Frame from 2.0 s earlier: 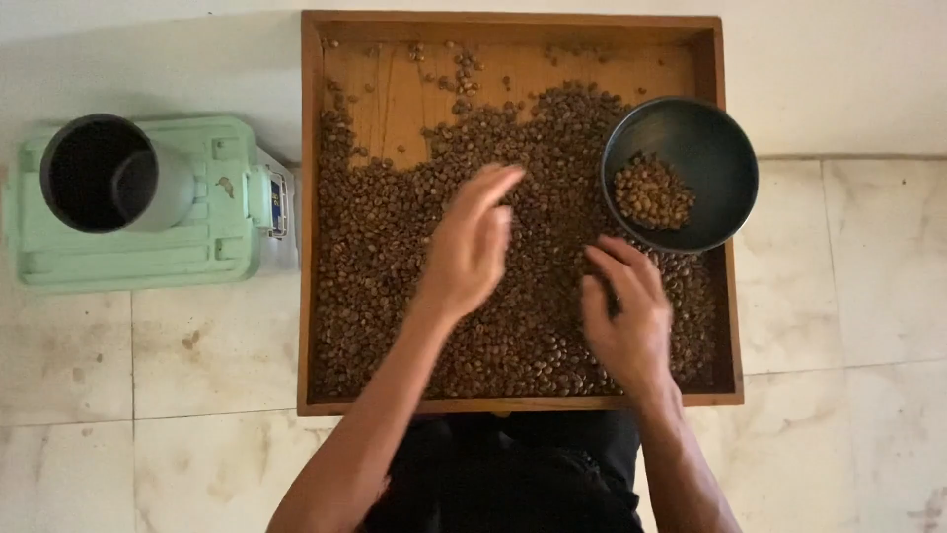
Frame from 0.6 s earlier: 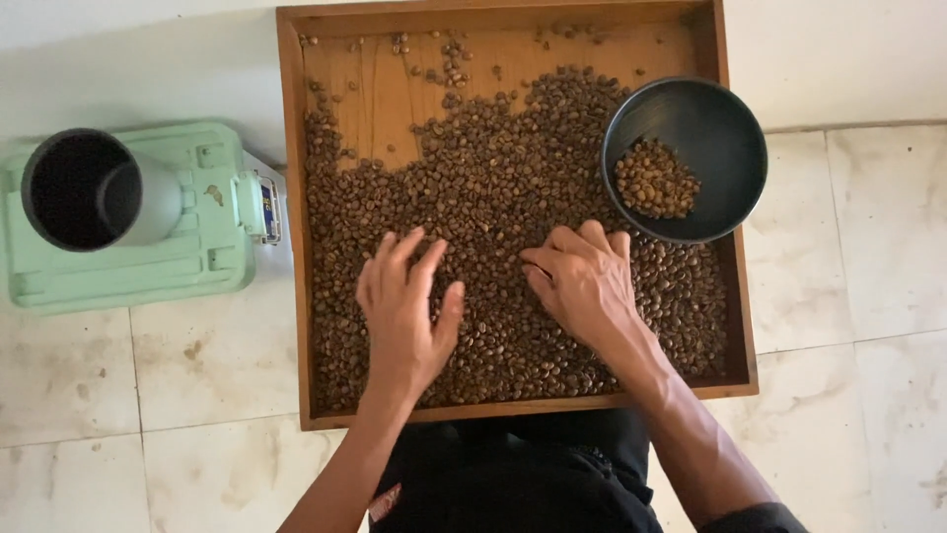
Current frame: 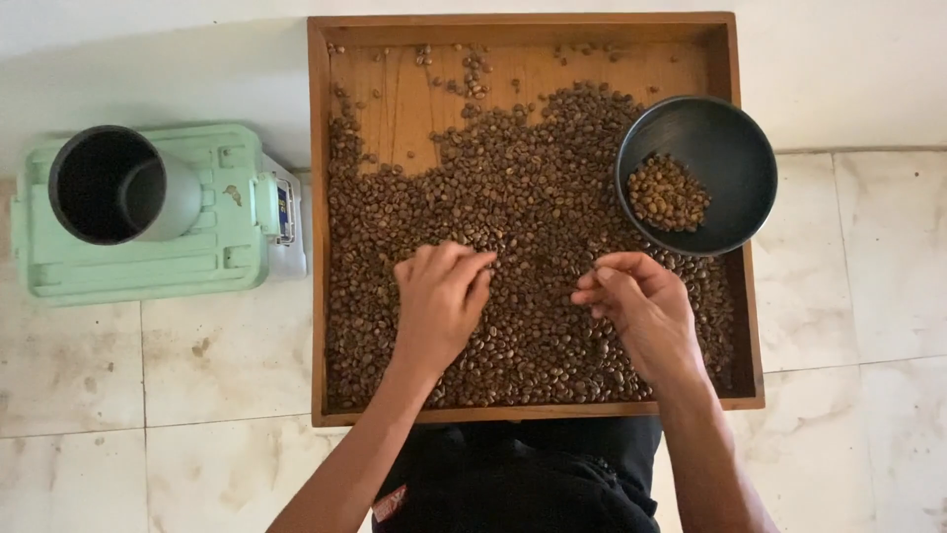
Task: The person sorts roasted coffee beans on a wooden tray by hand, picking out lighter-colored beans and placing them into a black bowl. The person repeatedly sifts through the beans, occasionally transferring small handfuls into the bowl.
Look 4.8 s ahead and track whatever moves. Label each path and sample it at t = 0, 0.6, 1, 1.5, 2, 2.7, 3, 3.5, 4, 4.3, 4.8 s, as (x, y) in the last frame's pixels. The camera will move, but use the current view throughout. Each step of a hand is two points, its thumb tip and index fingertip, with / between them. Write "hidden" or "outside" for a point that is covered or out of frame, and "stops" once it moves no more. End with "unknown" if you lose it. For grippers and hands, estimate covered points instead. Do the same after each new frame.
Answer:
left hand: (490, 270)/(494, 259) (482, 249)/(484, 246) (457, 261)/(485, 268) (569, 249)/(577, 233) (549, 219)/(550, 227) (425, 260)/(439, 298) (447, 281)/(448, 331) (491, 286)/(473, 316) (470, 249)/(457, 227) (495, 285)/(478, 254) (415, 256)/(454, 241)
right hand: (603, 274)/(597, 264) (640, 277)/(626, 273) (597, 244)/(605, 236) (706, 295)/(682, 304) (693, 296)/(671, 297) (483, 279)/(478, 272) (600, 279)/(607, 265) (531, 261)/(542, 238) (482, 284)/(492, 263) (573, 288)/(583, 257) (543, 266)/(544, 255)

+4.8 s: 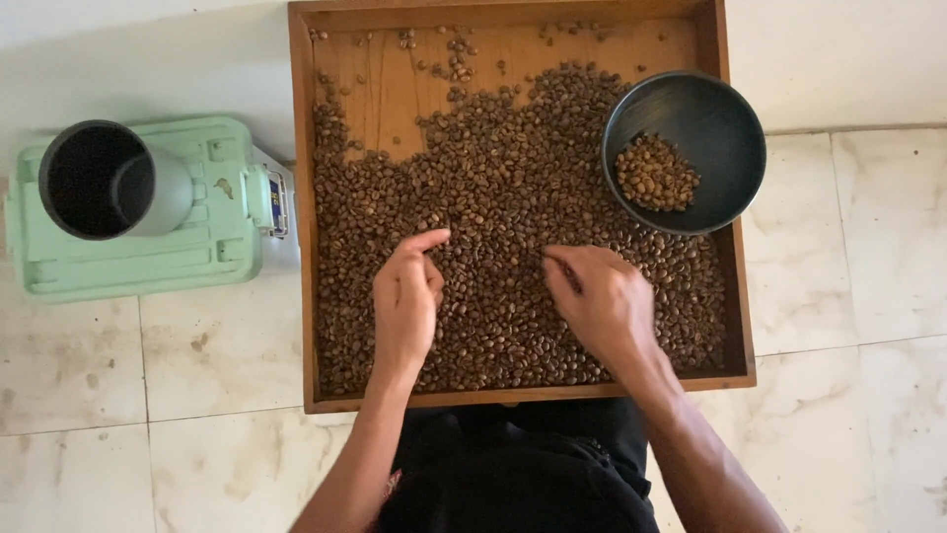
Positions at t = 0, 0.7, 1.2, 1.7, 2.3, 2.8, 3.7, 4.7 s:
left hand: (413, 254)/(452, 238) (504, 262)/(510, 247) (480, 254)/(497, 272) (503, 239)/(522, 268) (505, 283)/(507, 273) (427, 234)/(460, 265) (490, 223)/(484, 223) (387, 181)/(418, 200)
right hand: (544, 261)/(545, 250) (626, 253)/(601, 265) (735, 282)/(712, 288) (654, 281)/(659, 270) (637, 277)/(622, 297) (549, 276)/(544, 263) (549, 243)/(535, 243) (503, 168)/(507, 154)

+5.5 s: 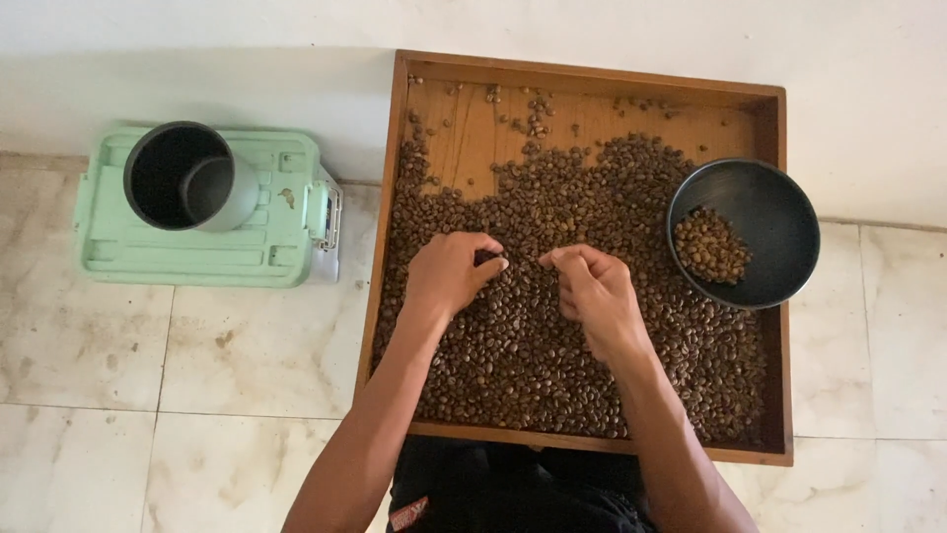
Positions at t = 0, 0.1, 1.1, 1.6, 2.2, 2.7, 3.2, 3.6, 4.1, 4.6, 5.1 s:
handful of light coffee beans: hidden hidden hidden hidden hidden (522, 300) (530, 288) (539, 278) (701, 257) hidden hidden
left hand: (495, 257)/(499, 253) (495, 258)/(499, 257) (403, 216)/(441, 246) (367, 242)/(398, 274) (389, 287)/(408, 299) (419, 280)/(422, 276) (444, 247)/(443, 239) (368, 258)/(400, 267) (684, 197)/(692, 246) (707, 197)/(714, 172) (518, 273)/(547, 266)
right hand: (561, 257)/(540, 267) (563, 261)/(544, 269) (501, 235)/(504, 226) (559, 244)/(549, 249) (454, 310)/(464, 300) (515, 281)/(507, 283) (529, 256)/(511, 279) (564, 243)/(518, 241) (758, 228)/(712, 252) (930, 287)/(871, 250) (598, 328)/(625, 281)

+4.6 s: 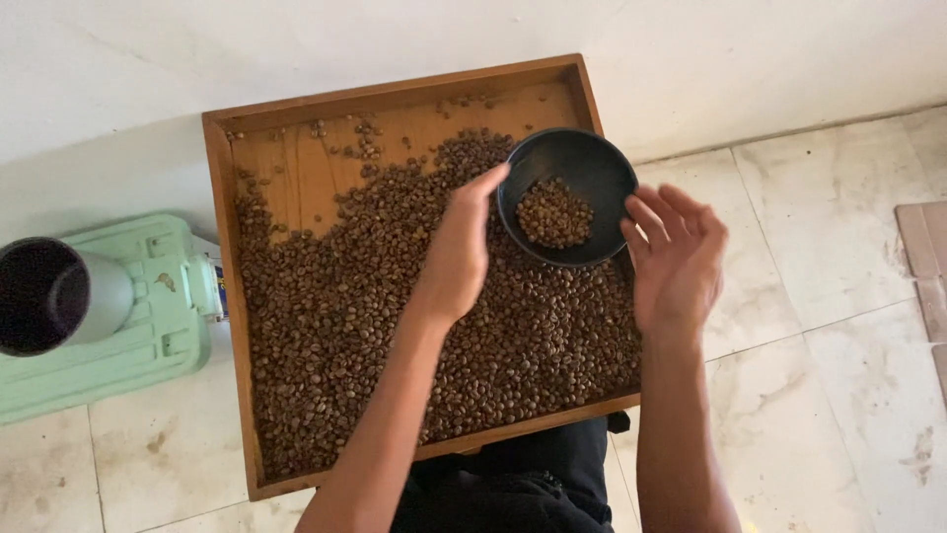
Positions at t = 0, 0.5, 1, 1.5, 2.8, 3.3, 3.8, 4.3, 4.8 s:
pile of roasted coffee beans: (436, 311) (432, 309) (424, 293) (410, 300) (428, 306) (420, 300) (429, 304) (420, 304) (423, 312)
left hand: (481, 194)/(506, 162) (353, 309)/(390, 290) (328, 340)/(348, 321) (310, 345)/(297, 313) (380, 212)/(376, 210) (367, 334)/(326, 294) (404, 279)/(393, 263) (306, 243)/(329, 223) (369, 239)/(400, 231)
right hand: (711, 212)/(664, 192) (467, 331)/(477, 280) (396, 369)/(388, 342) (536, 320)/(544, 290) (406, 201)/(391, 206) (500, 313)/(500, 287) (436, 272)/(442, 252) (438, 224)/(430, 209) (412, 228)/(396, 225)

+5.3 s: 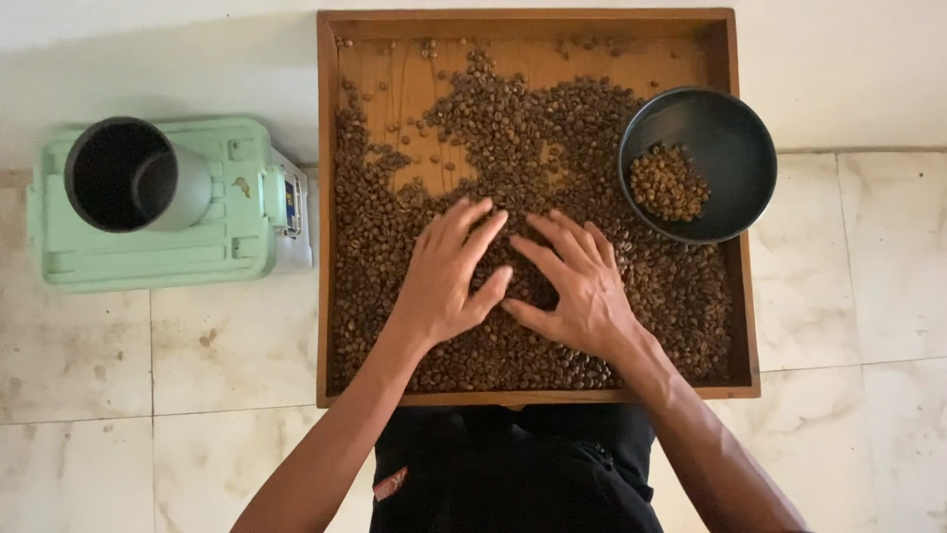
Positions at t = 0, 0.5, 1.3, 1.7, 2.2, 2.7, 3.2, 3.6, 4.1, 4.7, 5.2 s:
left hand: (508, 269)/(508, 216) (454, 297)/(465, 256) (479, 295)/(474, 291) (453, 290)/(454, 283) (420, 256)/(441, 260) (449, 215)/(463, 211) (456, 223)/(472, 213) (475, 221)/(474, 225) (441, 234)/(443, 236) (433, 242)/(455, 239) (455, 231)/(467, 243)
right hand: (505, 301)/(511, 244) (554, 325)/(552, 299) (575, 298)/(569, 281) (606, 259)/(599, 248) (556, 230)/(549, 217) (594, 220)/(585, 208) (574, 224)/(577, 219) (671, 267)/(659, 264) (599, 265)/(593, 253) (617, 264)/(610, 254) (660, 265)/(641, 273)

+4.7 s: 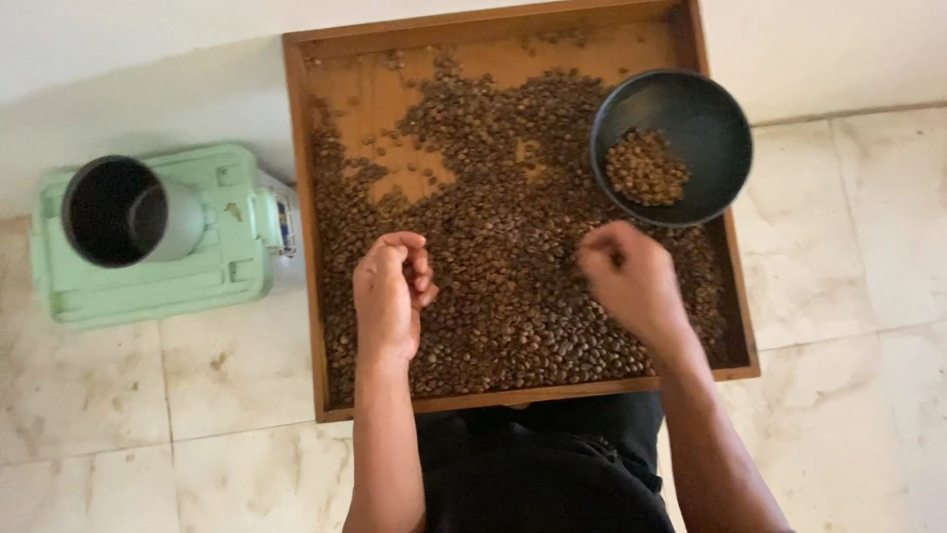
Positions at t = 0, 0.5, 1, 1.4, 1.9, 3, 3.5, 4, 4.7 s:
left hand: (402, 251)/(423, 246) (422, 238)/(438, 248) (447, 251)/(456, 243) (447, 228)/(461, 231) (556, 249)/(566, 256) (477, 233)/(495, 236) (415, 261)/(433, 257) (393, 274)/(414, 268) (417, 252)/(431, 245)
right hand: (590, 256)/(584, 246) (632, 253)/(613, 263) (657, 253)/(640, 270) (614, 279)/(609, 268) (597, 277)/(592, 261) (601, 285)/(595, 266) (507, 274)/(509, 257) (512, 281)/(514, 263) (564, 251)/(539, 259)

